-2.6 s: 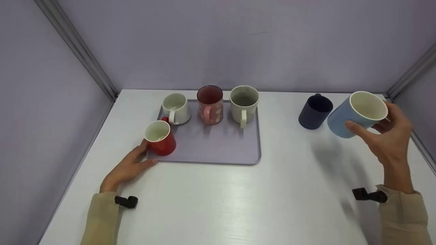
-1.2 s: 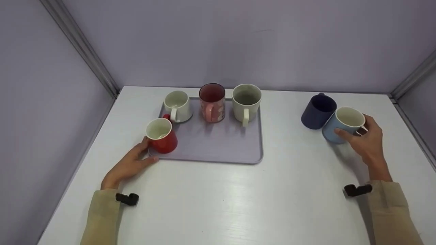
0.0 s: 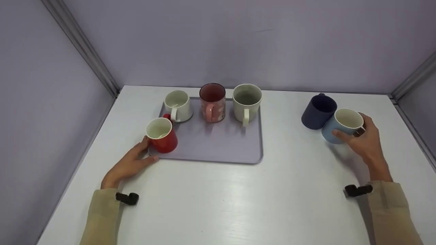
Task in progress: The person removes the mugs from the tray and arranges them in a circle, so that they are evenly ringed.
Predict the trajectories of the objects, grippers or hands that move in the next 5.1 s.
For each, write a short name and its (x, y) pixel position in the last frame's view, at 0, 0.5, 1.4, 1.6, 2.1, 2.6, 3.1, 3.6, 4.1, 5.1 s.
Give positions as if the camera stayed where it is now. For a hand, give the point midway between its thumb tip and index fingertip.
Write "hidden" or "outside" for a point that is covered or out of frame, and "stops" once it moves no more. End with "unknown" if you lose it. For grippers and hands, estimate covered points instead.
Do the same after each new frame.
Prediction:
red mug with white interior: (161, 135) (161, 135) (161, 135) (161, 135) (161, 134) (161, 134) (158, 134) (175, 138) (232, 149) (297, 136)
right hand: (344, 121) (322, 103) (200, 113) (184, 122) (162, 132) (162, 132) (158, 132) (178, 138) (231, 148) (297, 135)

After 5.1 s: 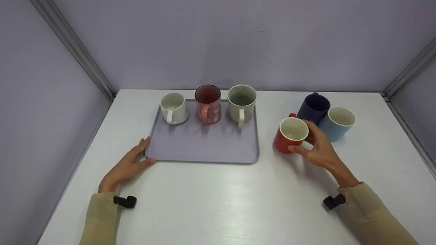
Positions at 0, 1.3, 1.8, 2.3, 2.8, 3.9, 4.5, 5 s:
red mug with white interior: (292, 135) (293, 126) (294, 123) (294, 123) (295, 121) stops
right hand: (292, 134) (297, 126) (298, 124) (297, 123) (298, 122) (301, 123) (302, 122) (278, 111)

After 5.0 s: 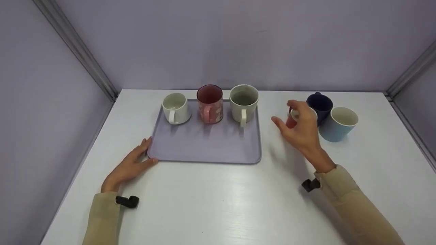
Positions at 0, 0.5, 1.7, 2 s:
large cream mug: (244, 103) (244, 103) (247, 102) (254, 100)
right hand: (280, 111) (239, 117) (250, 118) (263, 119)

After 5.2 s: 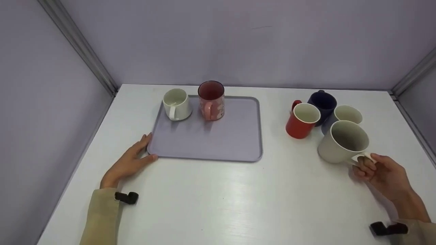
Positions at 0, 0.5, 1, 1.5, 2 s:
right hand: (371, 160) (372, 148) (332, 118) (253, 113) (215, 112)

